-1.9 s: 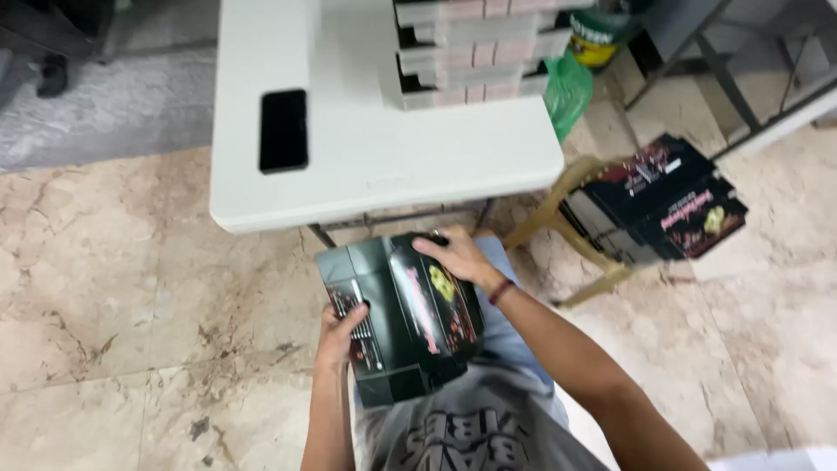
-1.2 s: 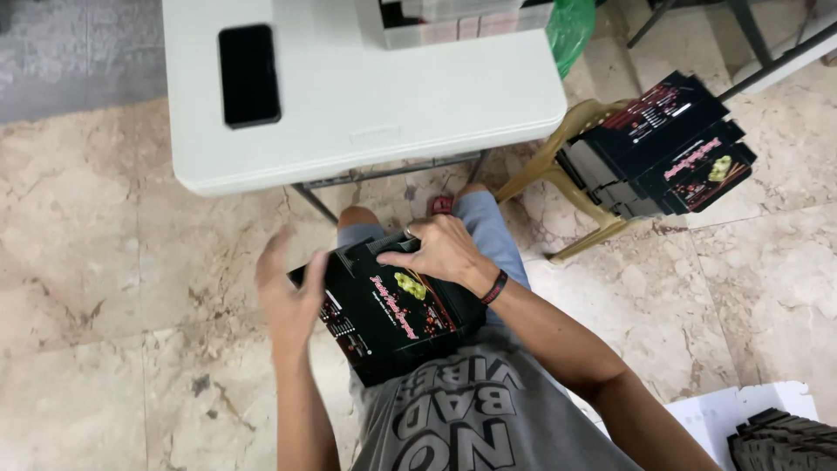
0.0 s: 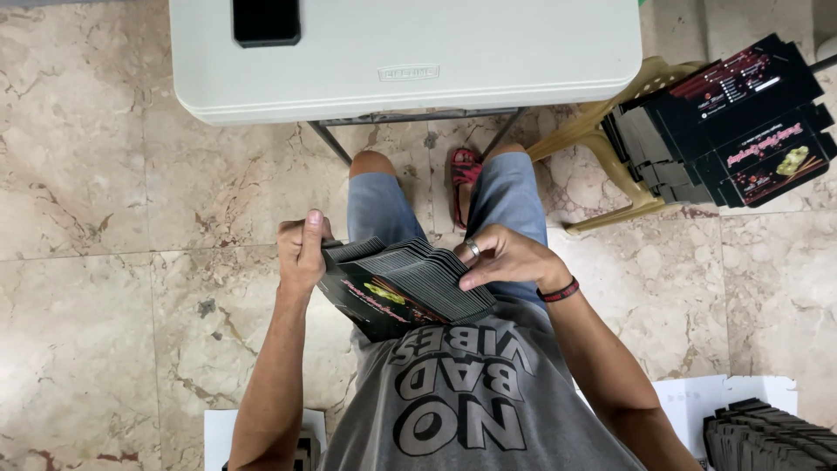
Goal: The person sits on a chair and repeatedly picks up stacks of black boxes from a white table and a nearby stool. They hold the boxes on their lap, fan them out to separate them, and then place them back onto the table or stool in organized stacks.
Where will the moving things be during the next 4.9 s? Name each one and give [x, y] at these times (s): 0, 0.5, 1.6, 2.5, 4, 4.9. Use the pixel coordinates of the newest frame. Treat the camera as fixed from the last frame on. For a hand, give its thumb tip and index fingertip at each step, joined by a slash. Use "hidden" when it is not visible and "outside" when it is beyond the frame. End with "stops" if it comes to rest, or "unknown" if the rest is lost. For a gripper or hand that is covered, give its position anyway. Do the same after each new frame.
stack of flat black boxes: [403, 285] [400, 290] [390, 279] stops
left hand: [314, 211]/[331, 253] [302, 225]/[324, 264] [299, 219]/[321, 257] [304, 217]/[324, 254] stops
right hand: [455, 292]/[446, 279] [460, 283]/[446, 269] [440, 281]/[425, 250] [437, 289]/[414, 253] [434, 275]/[416, 246] [429, 283]/[409, 242]

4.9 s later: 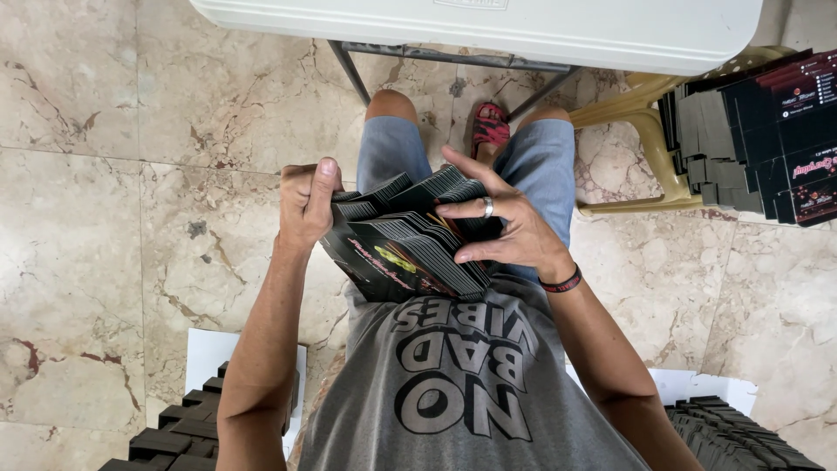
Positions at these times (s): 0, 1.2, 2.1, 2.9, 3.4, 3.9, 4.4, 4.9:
stack of flat black boxes: [408, 242] [407, 240] [407, 239] [405, 239] [402, 240] [405, 238] [426, 227] [442, 224]
thin bunch of flat black boxes: hidden hidden hidden hidden hidden hidden [427, 321] [827, 137]
left hand: [324, 161]/[340, 202] [327, 162]/[343, 201] [333, 163]/[346, 200] [335, 160]/[345, 199] [335, 161]/[347, 195] [338, 157]/[352, 191] [404, 203]/[392, 150] [403, 209]/[409, 155]
right hand: [454, 261]/[440, 212] [450, 260]/[438, 213] [440, 262]/[432, 211] [445, 255]/[429, 211] [436, 261]/[430, 208] [449, 228]/[428, 224] [504, 316]/[482, 301] outside

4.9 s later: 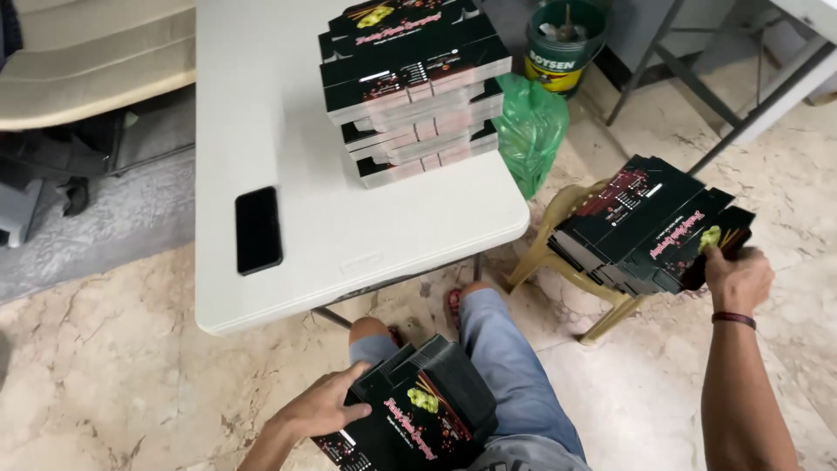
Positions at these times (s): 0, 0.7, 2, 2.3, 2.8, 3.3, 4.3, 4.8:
stack of flat black boxes: [412, 408] [414, 220] [415, 176] outside [408, 35] [404, 39] [407, 48] [407, 48]
thin bunch of flat black boxes: [660, 222] [616, 210] [616, 210] [616, 210] [616, 210] [616, 210] hidden hidden
left hand: [373, 409]/[370, 364] [351, 273]/[326, 257] [355, 243]/[332, 215] [322, 38]/outside [347, 71]/[304, 83] [357, 121]/[331, 108] [380, 232]/[380, 220] [379, 235]/[379, 223]
right hand: [720, 224]/[743, 238] [483, 248]/[516, 189] [497, 204]/[501, 173] outside [497, 9]/[520, 39] [502, 79]/[521, 65] [688, 236]/[704, 258] [687, 239]/[721, 247]

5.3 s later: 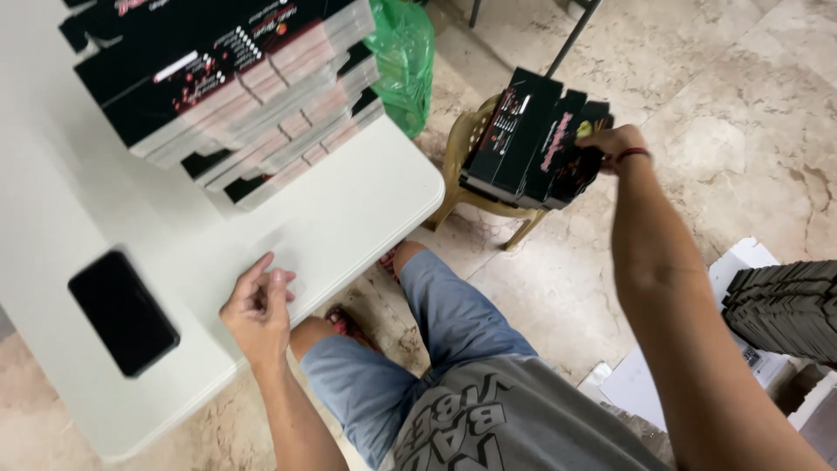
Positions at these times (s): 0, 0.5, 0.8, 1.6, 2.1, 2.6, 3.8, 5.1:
bundle of flat black boxes: [539, 141] [552, 130] [345, 233] [318, 202] [340, 368] [349, 359] [366, 411] [410, 377]
left hand: [277, 271]/[272, 255] [295, 280]/[258, 252] [286, 277]/[177, 256] [252, 261]/[218, 238] outside/[304, 384] [302, 374]/[296, 369] [297, 415]/[275, 379] [345, 387]/[341, 370]
right hand: [574, 137]/[600, 142] [594, 116]/[618, 126] [334, 227]/[366, 196] [270, 237]/[297, 168] [389, 325]/[431, 313] [388, 325]/[402, 316] outside [471, 376]/[449, 358]

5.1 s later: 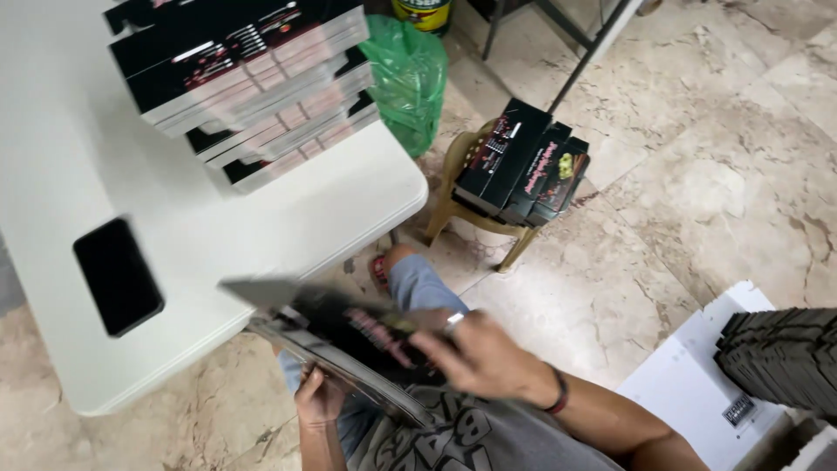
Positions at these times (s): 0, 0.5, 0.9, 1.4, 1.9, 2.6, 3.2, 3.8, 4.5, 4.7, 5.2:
tall pile of flat black boxes: [288, 131] [288, 131] [288, 131] [288, 131] [288, 131] [288, 131] [288, 131] [288, 131] [308, 103] [279, 75] outside
bundle of flat black boxes: [360, 330] [784, 235] [694, 228] [433, 175] [296, 183] outside [203, 10] [186, 2] hidden hidden hidden
small stack of flat black boxes: [343, 369] [506, 198] [532, 168] [524, 163] stops
left hand: [319, 371]/[318, 355] [498, 175]/[486, 164] [517, 146]/[501, 112] [349, 203]/[320, 142] [240, 239]/[224, 221] [112, 52]/[67, 16] [168, 128]/[127, 115] [162, 160]/[110, 107] [232, 201]/[203, 151] [203, 169]/[175, 114] [106, 64]/[75, 56]
right hand: [419, 340]/[402, 324] [807, 291]/outside [713, 243]/[726, 234] [483, 154]/[489, 154] [355, 159]/[337, 94] outside [332, 47]/[347, 1] [347, 41]/[348, 5] [375, 128]/[380, 88] [351, 97]/[355, 59] outside

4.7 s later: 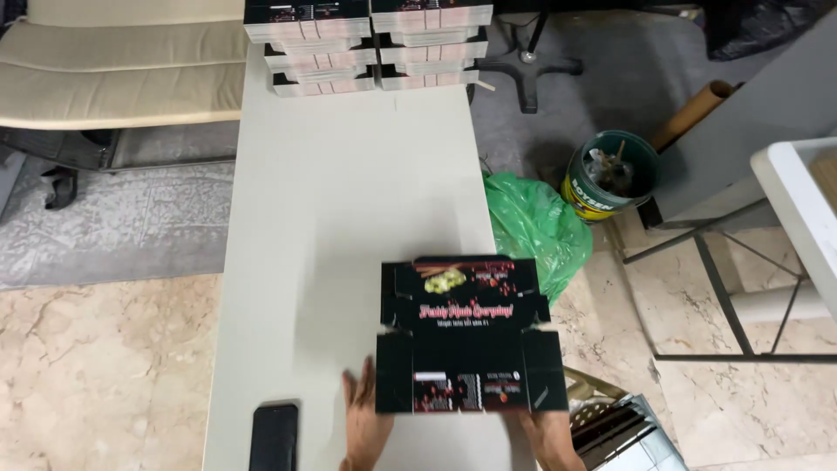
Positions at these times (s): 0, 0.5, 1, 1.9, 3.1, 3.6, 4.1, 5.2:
tall pile of flat black boxes: [468, 338] [394, 187] [331, 113] [322, 120] [303, 128] [303, 128] [303, 128] hidden
left hand: [376, 402]/[381, 362] [346, 256]/[329, 243] [291, 186]/[267, 165] [286, 176]/[264, 161] [278, 220]/[263, 207] [307, 294]/[293, 280] outside/[422, 442] outside/[591, 455]
right hand: [521, 404]/[539, 370] [431, 245]/[449, 236] [367, 170]/[387, 165] [354, 161]/[372, 152] [373, 203]/[374, 182] [420, 331]/[420, 302] outside outside

